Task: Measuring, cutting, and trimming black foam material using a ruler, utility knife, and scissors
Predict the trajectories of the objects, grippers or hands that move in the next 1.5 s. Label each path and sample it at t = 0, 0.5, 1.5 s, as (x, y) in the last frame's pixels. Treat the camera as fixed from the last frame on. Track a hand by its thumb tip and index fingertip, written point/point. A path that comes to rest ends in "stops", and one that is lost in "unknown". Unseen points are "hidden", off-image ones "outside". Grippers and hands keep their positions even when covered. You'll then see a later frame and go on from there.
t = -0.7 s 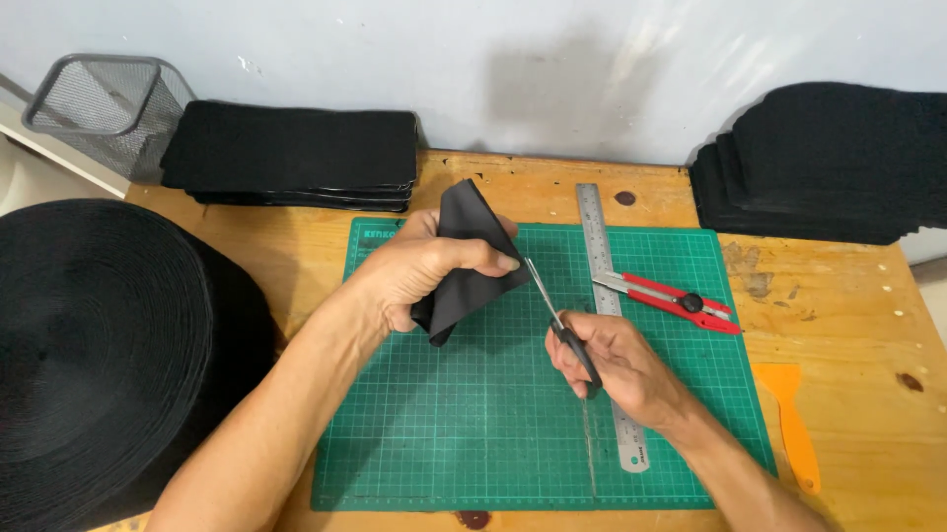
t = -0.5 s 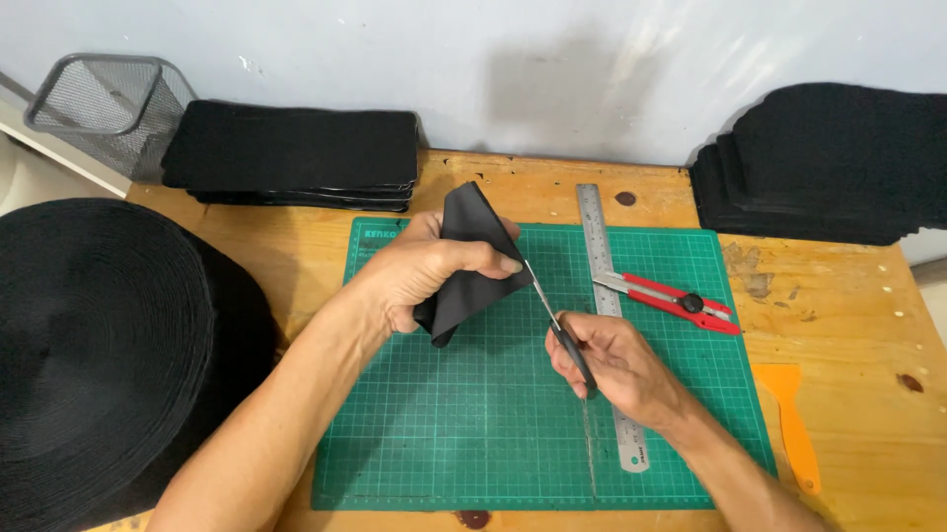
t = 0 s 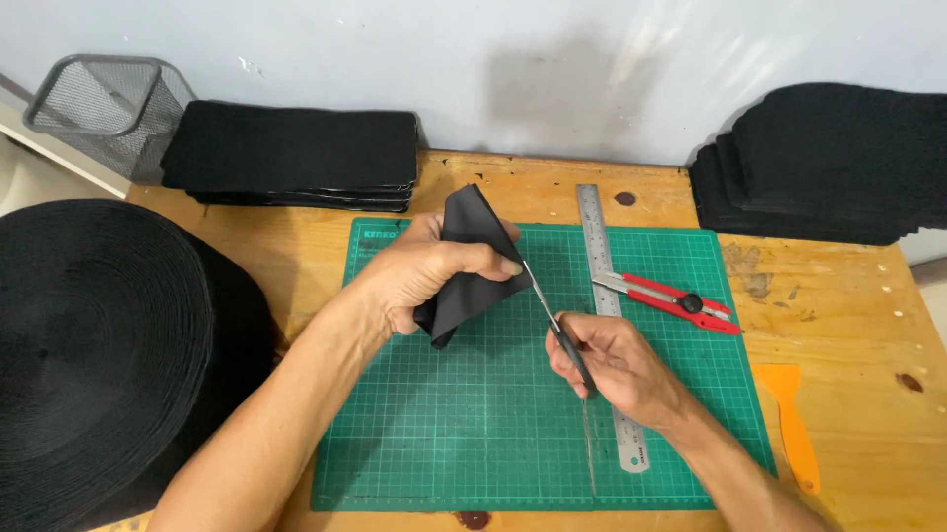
black foam piece: (469, 269) (475, 273) (533, 356)
black-handled scissors: (562, 331) (558, 330) (604, 281)
left hand: (515, 276)/(515, 237) (518, 280)/(519, 246) (570, 376)/(558, 329)
right hand: (546, 356)/(563, 373) (543, 355)/(564, 376) (578, 307)/(611, 275)

